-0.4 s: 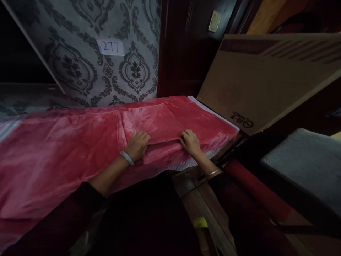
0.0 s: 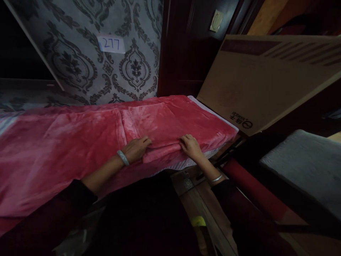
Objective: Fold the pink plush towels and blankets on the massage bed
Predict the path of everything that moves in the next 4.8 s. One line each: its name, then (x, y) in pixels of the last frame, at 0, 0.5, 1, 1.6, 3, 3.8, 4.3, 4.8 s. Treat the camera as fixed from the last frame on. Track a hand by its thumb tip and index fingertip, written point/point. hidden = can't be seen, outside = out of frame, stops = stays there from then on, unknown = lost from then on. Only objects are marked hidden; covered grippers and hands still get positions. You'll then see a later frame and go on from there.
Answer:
left hand: (144, 146)/(150, 147) (143, 140)/(153, 141) (143, 131)/(153, 132) (146, 141)/(149, 143) (146, 152)/(149, 154) (152, 145)/(152, 141) (140, 120)/(136, 113) (134, 112)/(134, 112)
right hand: (180, 143)/(178, 141) (165, 156)/(163, 149) (155, 143)/(154, 144) (159, 143)/(156, 141) (180, 143)/(177, 140) (153, 143)/(152, 134) (141, 156)/(136, 145) (143, 157)/(137, 146)

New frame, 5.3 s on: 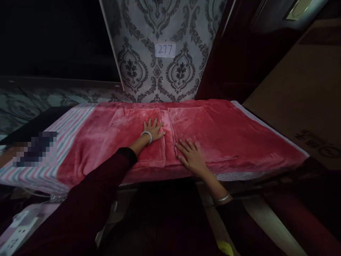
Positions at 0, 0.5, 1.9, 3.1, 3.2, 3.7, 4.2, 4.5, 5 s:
left hand: (165, 133)/(162, 123) (164, 157)/(164, 143) (130, 161)/(133, 155) (141, 141)/(148, 137) (147, 135)/(153, 131) (166, 117)/(161, 113) unknown
right hand: (178, 156)/(175, 145) (175, 160)/(175, 146) (163, 152)/(156, 149) (161, 159)/(159, 159) (161, 159)/(159, 159) (159, 161)/(159, 162) (160, 163)/(158, 162) (175, 153)/(170, 142) (171, 159)/(169, 146)

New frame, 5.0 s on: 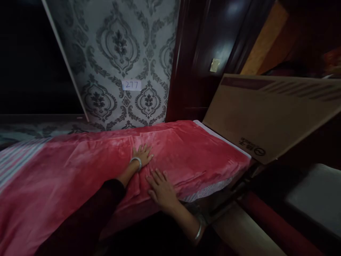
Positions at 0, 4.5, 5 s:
pink plush towel: (142, 162) (130, 151) (133, 160)
left hand: (153, 155)/(151, 147) (100, 148)/(98, 154) (104, 165)/(100, 164)
right hand: (149, 192)/(145, 177) (169, 133)/(166, 135) (166, 157)/(164, 153)

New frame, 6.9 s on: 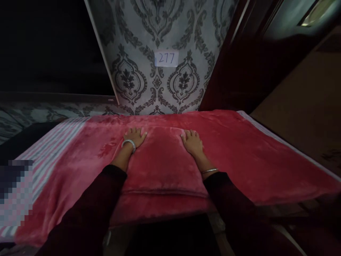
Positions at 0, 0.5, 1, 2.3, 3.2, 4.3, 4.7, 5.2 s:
pink plush towel: (161, 158) (160, 153) (162, 160) (164, 167) stops
left hand: (146, 132)/(141, 128) (130, 142)/(126, 138) unknown
right hand: (182, 135)/(184, 131) (198, 144)/(195, 143) (202, 150)/(202, 147) (194, 177)/(193, 162) (160, 186)/(155, 168) (181, 180)/(179, 162) stops

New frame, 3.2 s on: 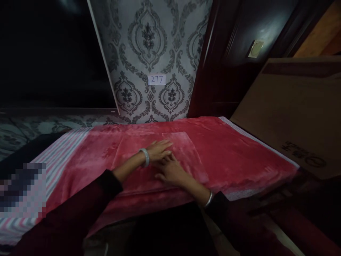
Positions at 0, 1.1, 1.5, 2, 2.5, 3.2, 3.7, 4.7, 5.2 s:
left hand: (169, 152)/(171, 145) (188, 147)/(190, 140) (187, 139)/(187, 137) (187, 139)/(187, 133) (150, 149)/(155, 142) (143, 143)/(144, 136) (140, 160)/(144, 149) (183, 148)/(183, 138) (186, 140)/(183, 134)
right hand: (155, 175)/(151, 162) (171, 171)/(170, 158) (172, 175)/(169, 159) (173, 174)/(170, 160) (141, 184)/(135, 168) (138, 183)/(133, 169) (125, 200)/(117, 184) (167, 182)/(163, 168) (167, 182)/(163, 167)

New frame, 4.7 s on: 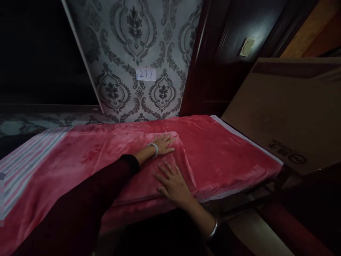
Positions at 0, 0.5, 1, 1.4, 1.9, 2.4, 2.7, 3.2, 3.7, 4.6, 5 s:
pink plush towel: (145, 166) (145, 166) (145, 166) (145, 166) (145, 164) (145, 166) (145, 165) (145, 165) (144, 164) (153, 168) (153, 168)
left hand: (174, 150)/(174, 138) (178, 141)/(174, 135) (141, 137)/(138, 131) (134, 142)/(131, 137) (113, 146)/(107, 142) (117, 157)/(109, 143) (130, 182)/(131, 165) (110, 204)/(112, 182) (93, 189)/(103, 178) (124, 127)/(121, 123) (148, 145)/(145, 138)
right hand: (156, 188)/(152, 173) (156, 189)/(152, 172) (164, 147)/(164, 137) (165, 145)/(167, 138) (176, 147)/(177, 141) (177, 152)/(180, 142) (169, 173)/(169, 160) (182, 177)/(183, 162) (193, 186)/(183, 171) (181, 125)/(181, 121) (166, 142)/(167, 137)

